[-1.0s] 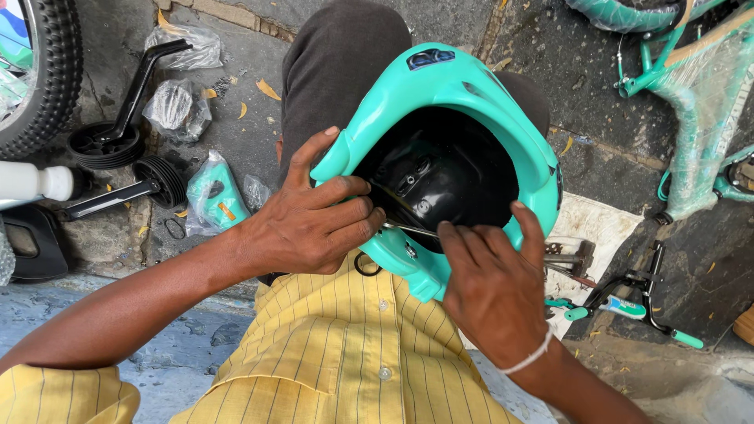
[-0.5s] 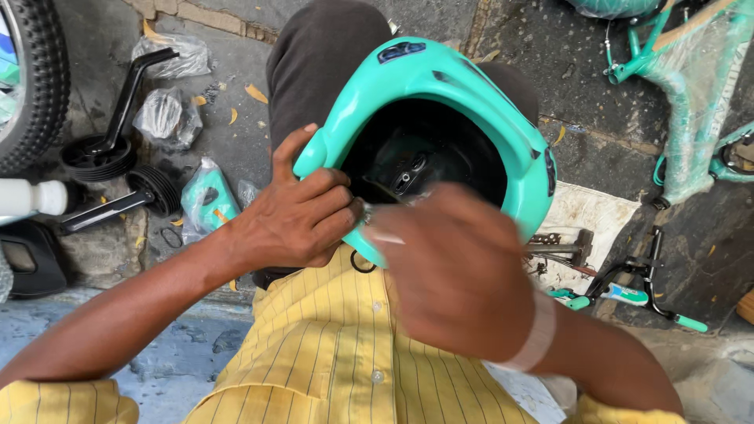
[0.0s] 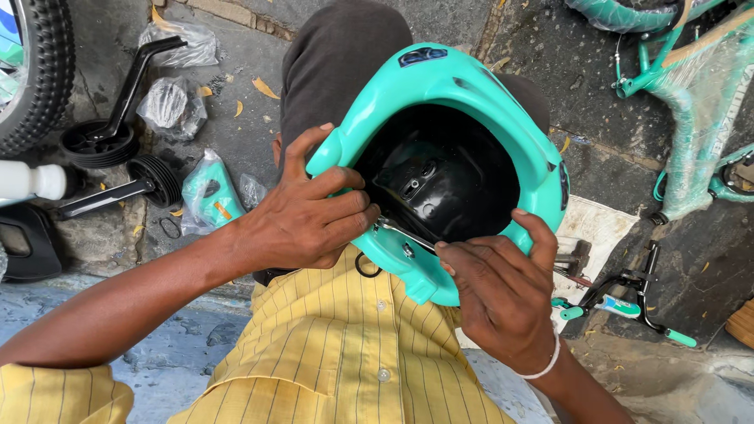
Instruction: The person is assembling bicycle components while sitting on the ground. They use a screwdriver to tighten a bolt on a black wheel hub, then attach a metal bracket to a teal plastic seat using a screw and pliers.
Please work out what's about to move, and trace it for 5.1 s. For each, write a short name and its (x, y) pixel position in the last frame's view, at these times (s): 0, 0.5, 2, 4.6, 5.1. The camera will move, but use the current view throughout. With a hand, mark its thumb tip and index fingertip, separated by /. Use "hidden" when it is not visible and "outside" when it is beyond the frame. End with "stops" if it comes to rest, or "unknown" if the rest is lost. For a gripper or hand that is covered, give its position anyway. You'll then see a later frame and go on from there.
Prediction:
teal and black plastic bicycle basket: (438, 171) (441, 143) (442, 144) (439, 69) (428, 73)
left hand: (354, 226)/(374, 214) (348, 224)/(357, 208) (363, 213)/(353, 212) (412, 148)/(403, 117) (411, 144)/(394, 124)
right hand: (456, 260)/(442, 248) (374, 241)/(366, 228) (404, 220)/(409, 212) unknown

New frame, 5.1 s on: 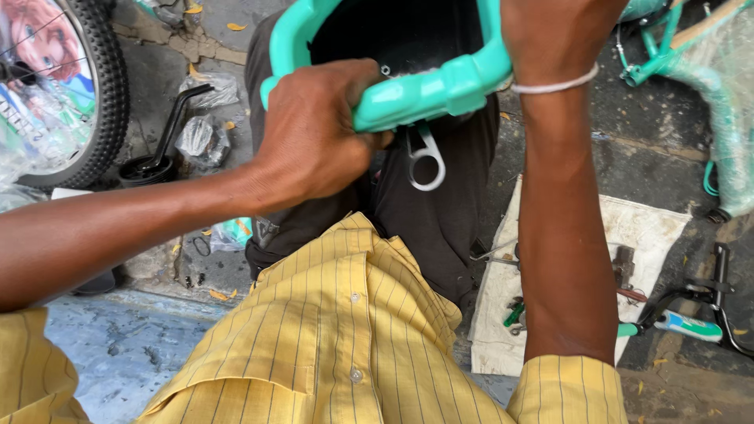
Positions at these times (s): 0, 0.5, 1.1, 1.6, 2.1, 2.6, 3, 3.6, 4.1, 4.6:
teal and black plastic bicycle basket: (389, 65) (331, 43) (345, 49) (395, 193) (423, 242) (428, 244) (384, 187) (389, 192) (395, 195) (396, 195)
small silver wrench: hidden hidden hidden (399, 216) (420, 235) (455, 266) (495, 303) (409, 276) (407, 281) (405, 283)
left hand: (384, 130)/(363, 111) outside/(301, 9) (348, 67)/(345, 55) (360, 270)/(362, 257) (383, 318)/(383, 305) (389, 314)/(398, 300) (357, 180)/(368, 214) (385, 212)/(379, 241) (390, 216)/(371, 248) (389, 216)/(374, 248)

